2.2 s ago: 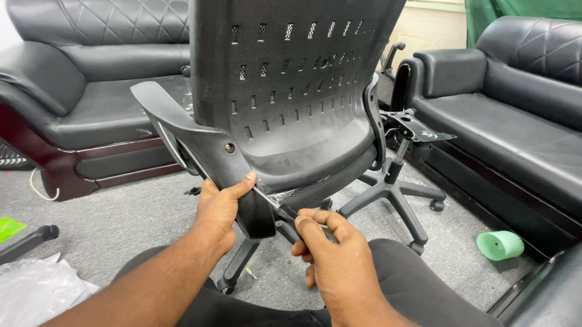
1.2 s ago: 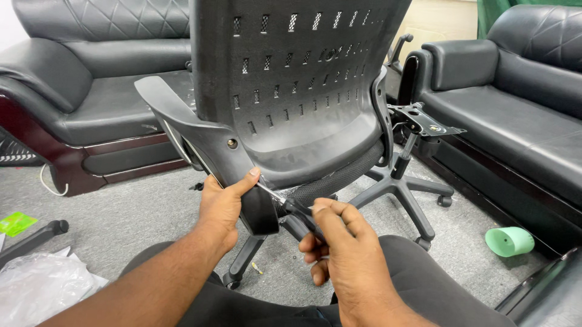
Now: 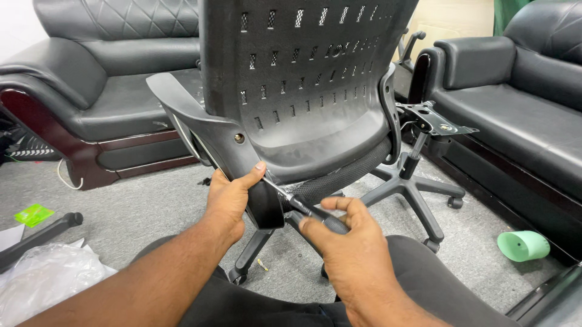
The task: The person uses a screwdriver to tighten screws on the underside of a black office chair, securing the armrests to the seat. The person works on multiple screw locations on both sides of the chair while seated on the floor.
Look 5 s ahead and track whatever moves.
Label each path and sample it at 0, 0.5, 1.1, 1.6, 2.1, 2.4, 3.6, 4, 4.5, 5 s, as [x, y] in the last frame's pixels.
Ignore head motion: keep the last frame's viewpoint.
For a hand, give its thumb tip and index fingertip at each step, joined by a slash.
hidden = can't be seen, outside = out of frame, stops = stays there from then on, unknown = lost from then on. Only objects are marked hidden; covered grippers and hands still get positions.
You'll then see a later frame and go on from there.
black-handled screwdriver: [305, 207] [293, 211] [270, 225] [273, 229] [280, 218] [305, 209] [298, 210] [294, 206] [285, 184] [291, 188]
black office chair: [296, 125] [290, 128] [285, 134] [289, 134] [288, 126] [293, 126] [292, 126] [293, 123] [297, 123] [293, 126]
left hand: [264, 166]/[244, 165] [257, 169]/[237, 166] [240, 170]/[226, 169] [244, 172]/[225, 171] [250, 164]/[240, 163] [265, 163]/[244, 164] [259, 163]/[242, 164] [233, 150]/[239, 160] [239, 136]/[223, 134] [245, 144]/[216, 141]
right hand: [307, 215]/[320, 211] [323, 204]/[304, 207] [278, 243]/[284, 229] [282, 242]/[281, 230] [277, 232]/[287, 219] [340, 201]/[315, 215] [305, 211]/[309, 217] [316, 200]/[304, 217] [298, 184]/[289, 190] [313, 185]/[295, 202]

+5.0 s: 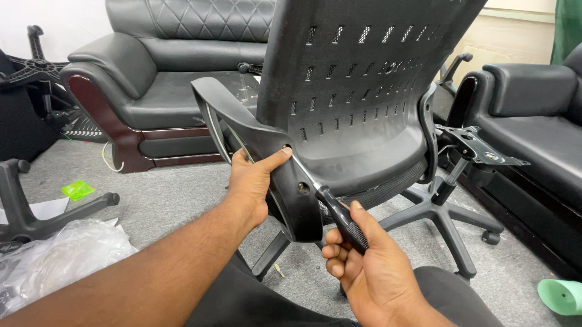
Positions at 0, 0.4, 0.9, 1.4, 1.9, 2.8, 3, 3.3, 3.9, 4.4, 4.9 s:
black-handled screwdriver: [331, 202] [329, 198] [325, 196] [331, 197] [339, 180] [330, 191] [327, 184] [334, 193] [331, 189] [338, 187] [337, 187]
left hand: [289, 152]/[258, 145] [288, 152]/[260, 144] [287, 152]/[259, 146] [298, 144]/[258, 151] [300, 142]/[266, 156] [301, 140]/[260, 159] [300, 138]/[264, 157] stops
right hand: [356, 202]/[332, 215] [329, 224]/[330, 191] [325, 226]/[326, 195] [370, 189]/[328, 198] [384, 182]/[348, 181] [330, 202]/[331, 191] [352, 178]/[337, 191] [358, 186]/[332, 208] [348, 184]/[348, 192] [369, 186]/[353, 189] [352, 185]/[346, 197]

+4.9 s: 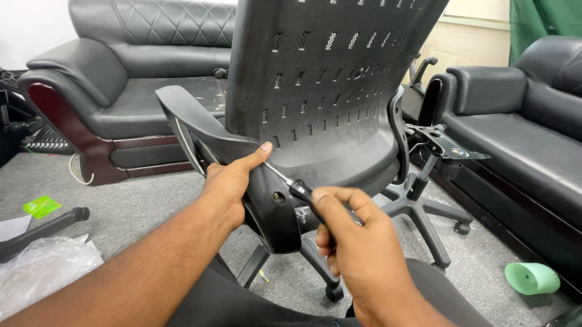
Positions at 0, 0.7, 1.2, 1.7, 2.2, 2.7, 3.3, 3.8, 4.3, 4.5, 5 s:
black-handled screwdriver: [304, 193] [299, 198] [301, 193] [305, 187] [303, 195] [304, 200] [293, 206] [296, 200] [297, 195] [288, 193] [287, 190]
left hand: [267, 147]/[236, 166] [267, 145]/[242, 165] [267, 144]/[249, 165] [269, 145]/[243, 166] [269, 145]/[255, 162] [265, 150]/[240, 168] [253, 150]/[233, 155] [248, 146]/[242, 156] [252, 145]/[234, 158] [251, 143]/[242, 152] [253, 147]/[239, 163]
right hand: [317, 190]/[315, 201] [309, 188]/[315, 178] [300, 191]/[309, 188] [309, 189]/[315, 187] [298, 209]/[309, 191] [324, 183]/[303, 218] [290, 214]/[291, 204] [314, 195]/[299, 206] [344, 180]/[303, 193] [292, 201]/[295, 187] [294, 189]/[289, 189]

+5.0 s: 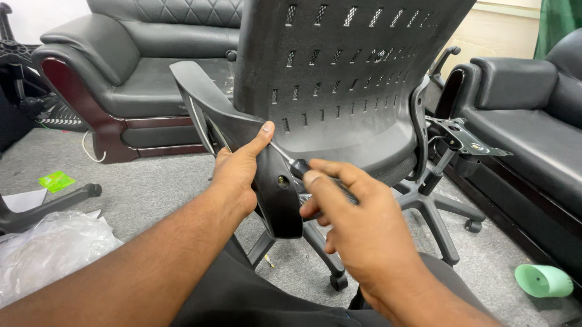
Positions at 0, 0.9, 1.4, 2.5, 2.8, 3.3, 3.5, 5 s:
black-handled screwdriver: [303, 171] [316, 168] [317, 171] [316, 173] [318, 168] [317, 163] [320, 165] [278, 193]
left hand: [270, 125]/[253, 142] [254, 124]/[251, 134] [258, 125]/[251, 134] [263, 127]/[257, 139] [271, 129]/[251, 141] [274, 121]/[252, 140] [278, 121]/[266, 138] [268, 127]/[269, 137]
right hand: [312, 169]/[305, 170] [368, 152]/[330, 167] [346, 166]/[332, 178] [335, 171]/[325, 190] [338, 163]/[331, 180] [338, 160]/[334, 169] [360, 146]/[322, 171] [290, 182]/[275, 201]

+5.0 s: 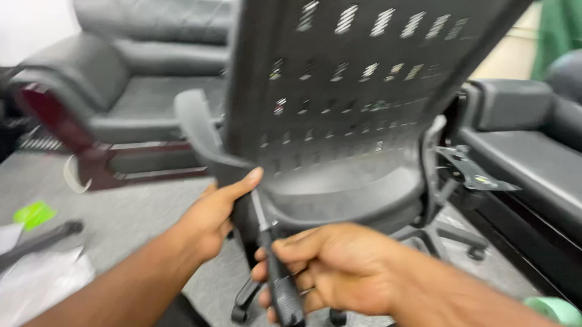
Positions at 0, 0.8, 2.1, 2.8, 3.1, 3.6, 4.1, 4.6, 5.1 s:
black-handled screwdriver: [270, 249] [276, 248] [315, 234] [314, 235] [314, 239] [309, 236] [308, 232] [311, 231] [314, 241]
left hand: [259, 171]/[262, 175] [261, 170]/[247, 178] [269, 177]/[260, 183] [271, 177]/[259, 181] [269, 177]/[259, 183] [269, 177]/[259, 181] [270, 174]/[258, 176] [273, 173]/[263, 175] [271, 169]/[266, 174]
right hand: [282, 237]/[267, 257] [292, 231]/[274, 257] [320, 228]/[309, 241] [317, 222]/[312, 243] [316, 228]/[309, 244] [318, 224]/[305, 235] [334, 218]/[306, 225] [316, 221]/[305, 243] [318, 226]/[305, 241]

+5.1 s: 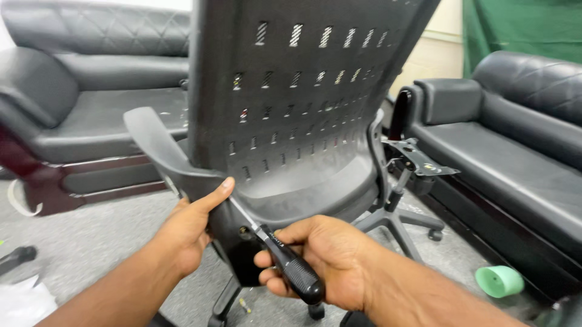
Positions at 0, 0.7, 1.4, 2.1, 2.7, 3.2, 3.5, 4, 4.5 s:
black-handled screwdriver: [275, 247] [261, 245] [281, 298] [278, 272] [271, 281] [266, 285] [273, 279] [272, 281] [275, 283]
left hand: [229, 180]/[226, 185] [211, 164]/[231, 185] [226, 193]/[205, 188] [241, 211]/[205, 193] [237, 215]/[204, 196] [237, 219]/[204, 195] [237, 217]/[200, 196] [235, 218]/[196, 197] [232, 220]/[197, 196]
right hand: [278, 232]/[265, 249] [264, 218]/[248, 243] [281, 280]/[275, 295] [265, 259]/[270, 268] [273, 260]/[258, 279] [270, 262]/[258, 281] [265, 256]/[257, 272] [268, 260]/[257, 272] [272, 258]/[255, 272]

